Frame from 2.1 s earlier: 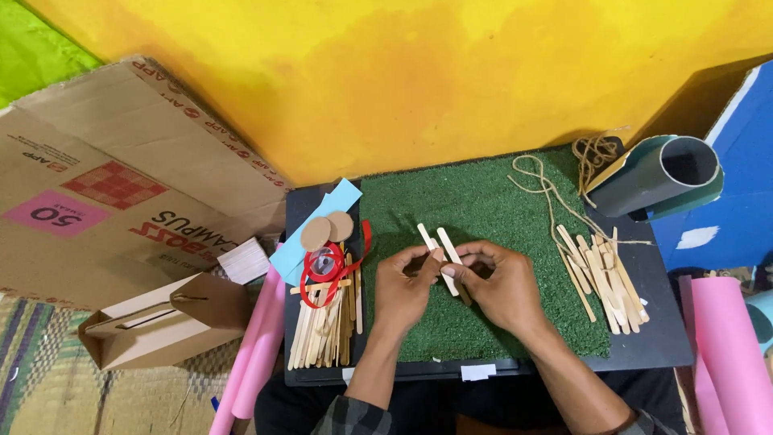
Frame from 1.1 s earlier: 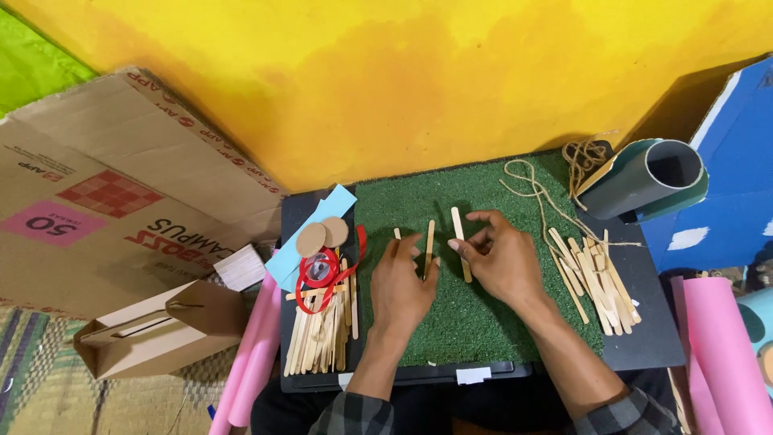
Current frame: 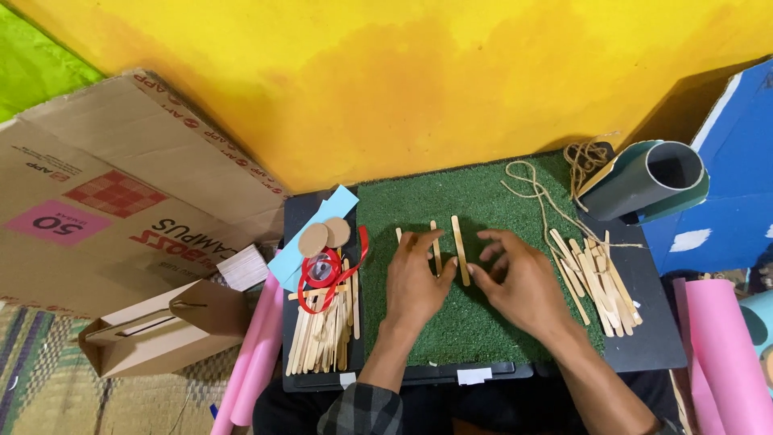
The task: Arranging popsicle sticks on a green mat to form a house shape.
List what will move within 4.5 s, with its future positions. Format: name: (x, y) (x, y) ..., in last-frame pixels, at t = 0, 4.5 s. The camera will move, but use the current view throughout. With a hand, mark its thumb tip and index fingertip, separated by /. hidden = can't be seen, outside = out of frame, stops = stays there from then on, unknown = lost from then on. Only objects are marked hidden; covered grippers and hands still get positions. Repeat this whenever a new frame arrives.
pale wooden popsicle stick: (400, 238) (398, 254)
left hand: (449, 261)/(439, 233) (400, 271)/(388, 237)
right hand: (477, 272)/(482, 238) (675, 332)/(642, 300)

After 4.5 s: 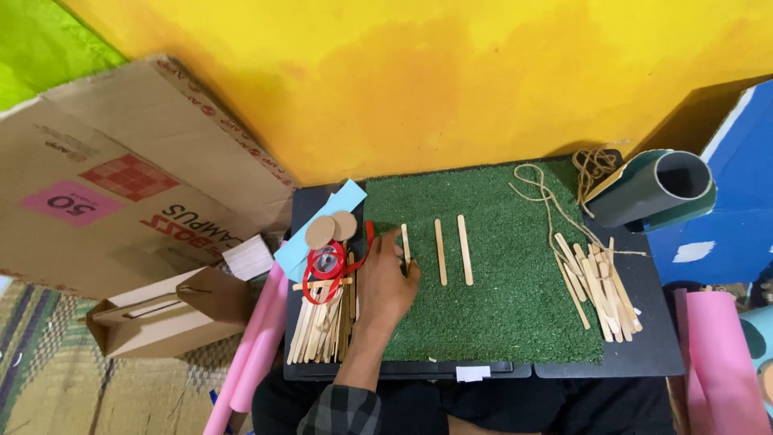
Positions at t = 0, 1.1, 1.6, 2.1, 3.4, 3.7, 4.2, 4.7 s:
left hand: (407, 267)/(396, 233) (441, 261)/(431, 240) (443, 259)/(435, 237) (440, 266)/(434, 240) stops
right hand: (678, 338)/(647, 306) (459, 272)/(469, 256) (471, 277)/(485, 262) (608, 316)/(631, 319) (629, 320)/(643, 322) (624, 330)/(639, 333) (635, 340)/(651, 341) (627, 347)/(642, 347)

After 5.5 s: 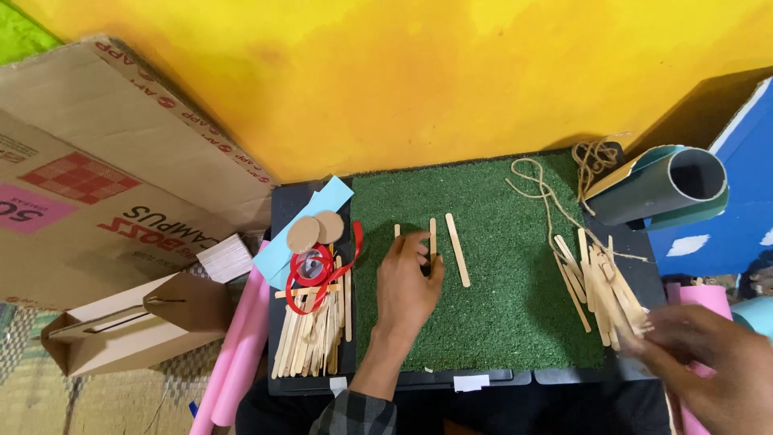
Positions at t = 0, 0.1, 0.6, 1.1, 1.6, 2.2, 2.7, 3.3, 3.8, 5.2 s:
tan wooden popsicle stick: (432, 243) (434, 243) (431, 242) (436, 222) (433, 240) (428, 233) (426, 237) (424, 239) (429, 229) (429, 229)
wooden popsicle stick: (614, 311) (552, 273) (480, 242) (478, 239) (495, 235) stops
left hand: (435, 264)/(428, 237) (437, 263)/(428, 236) (429, 252)/(422, 228) (461, 255)/(442, 231) (430, 250)/(429, 232) (420, 243)/(415, 227) (419, 250)/(413, 231) (430, 255)/(419, 232) (439, 265)/(431, 239) (465, 279)/(458, 253)
right hand: (634, 353)/(644, 332) (573, 319)/(579, 289) (489, 268)/(497, 249) (485, 268)/(494, 247) (500, 268)/(509, 254) (507, 269)/(511, 253) (501, 275)/(507, 252) (504, 279)/(509, 255) (601, 306)/(614, 293) (624, 329)/(633, 327)

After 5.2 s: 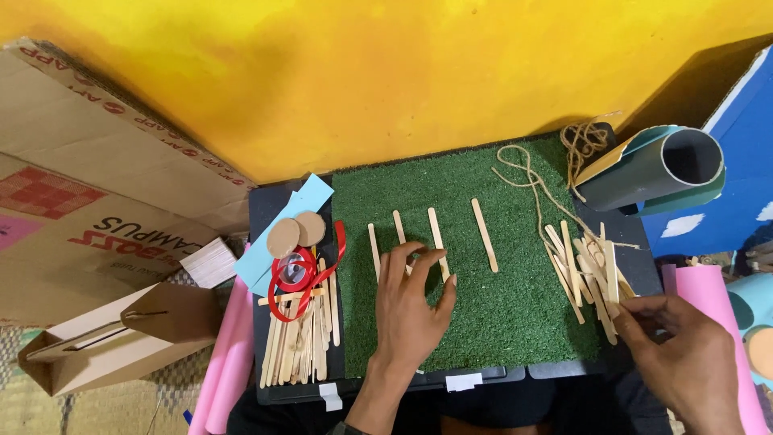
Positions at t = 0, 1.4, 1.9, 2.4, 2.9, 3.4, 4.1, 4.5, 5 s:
yellowish wooden popsicle stick: (611, 273) (428, 246) (425, 246) (425, 246) (427, 250) (427, 256) (425, 252) (420, 242) (419, 233)
left hand: (452, 280)/(444, 253) (438, 286)/(425, 265) (431, 284)/(414, 260) (435, 283)/(411, 242) (452, 283)/(425, 244) (452, 284)/(427, 248) (448, 283)/(424, 244) (439, 282)/(423, 242) (421, 284)/(419, 244)
right hand: (621, 322)/(630, 319) (479, 282)/(487, 274) (505, 274)/(517, 263) (494, 277)/(505, 251) (479, 280)/(490, 250) (473, 284)/(484, 259) (473, 286)/(481, 257) stops

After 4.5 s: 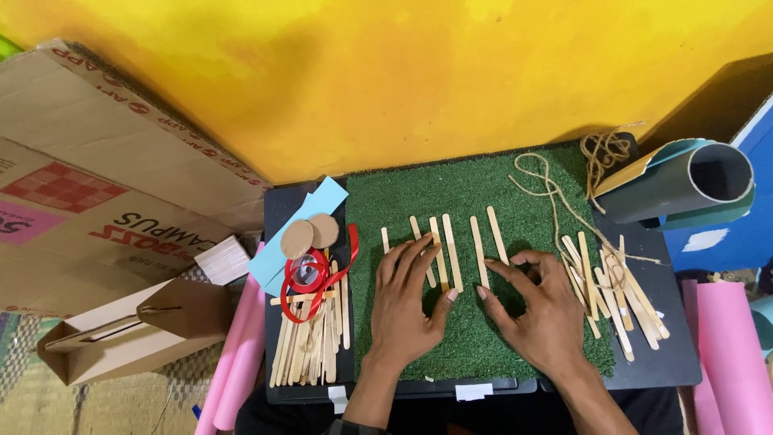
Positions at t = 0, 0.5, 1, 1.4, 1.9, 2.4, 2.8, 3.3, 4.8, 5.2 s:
light wooden popsicle stick: (453, 251) (453, 251) (453, 251) (447, 230) (450, 223) (442, 266) (435, 303) hidden (415, 280) (420, 284)
wooden popsicle stick: (498, 237) (498, 237) (500, 237) (501, 236) (500, 229) (495, 224) (494, 219) (492, 218) (493, 226) (497, 226)
yellowish wooden popsicle stick: (440, 254) (442, 248) (442, 248) (441, 233) (446, 228) hidden hidden hidden (408, 259) (412, 256)
wooden popsicle stick: (479, 253) (477, 250) (477, 242) (456, 235) (452, 223) (452, 221) (445, 228) (449, 221) (440, 234) (440, 234)
left hand: (453, 289)/(438, 248) (434, 290)/(434, 250) (489, 265)/(472, 238) (454, 261)/(451, 235) (435, 244)/(441, 225) (443, 237)/(446, 216) (424, 255)/(421, 225) (449, 238)/(446, 212) (418, 297)/(425, 289) (419, 292)/(420, 296)
right hand: (484, 291)/(494, 264) (484, 288)/(496, 259) (506, 267)/(514, 241) (513, 263)/(517, 241) (517, 248)/(523, 231) (513, 243)/(515, 225) (512, 238)/(516, 223) (513, 240)/(504, 224) (511, 243)/(508, 225) (510, 249)/(508, 226)

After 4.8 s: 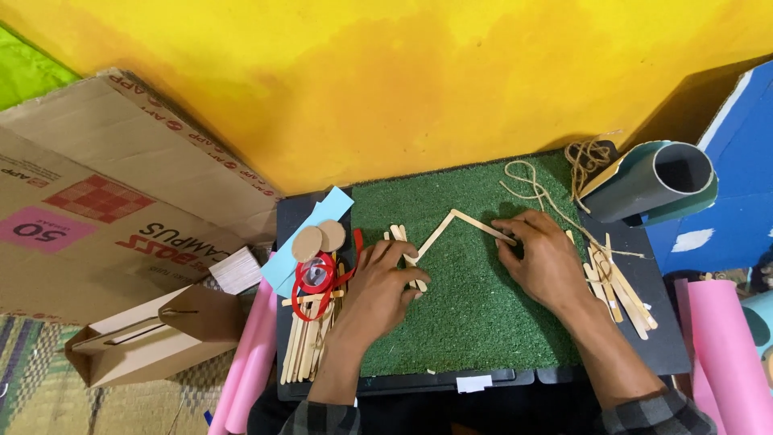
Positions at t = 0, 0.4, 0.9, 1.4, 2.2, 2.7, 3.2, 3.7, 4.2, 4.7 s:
light wooden popsicle stick: (405, 257) (408, 260) (394, 272) (462, 293) (481, 299) (517, 270) (520, 279) (520, 275) (520, 274) (518, 256)
yellowish wooden popsicle stick: (396, 236) (399, 233) (376, 255) (456, 290) (474, 303) (422, 293) (425, 297) (424, 291) (420, 284) (419, 285)
left hand: (416, 294)/(423, 286) (417, 291)/(418, 293) (406, 294)/(415, 296) (498, 361)/(510, 353) (479, 333)/(468, 313) (427, 317)/(416, 291) (428, 319)/(415, 294) (422, 314)/(412, 291) (417, 300)/(402, 279) (417, 304)/(404, 283)
right hand: (501, 244)/(498, 228) (500, 249)/(497, 228) (484, 269)/(479, 247) (478, 311)/(465, 290) (479, 312)/(474, 300) (514, 276)/(531, 247) (517, 284)/(533, 252) (513, 290)/(530, 256) (507, 288)/(522, 255) (491, 294)/(499, 266)

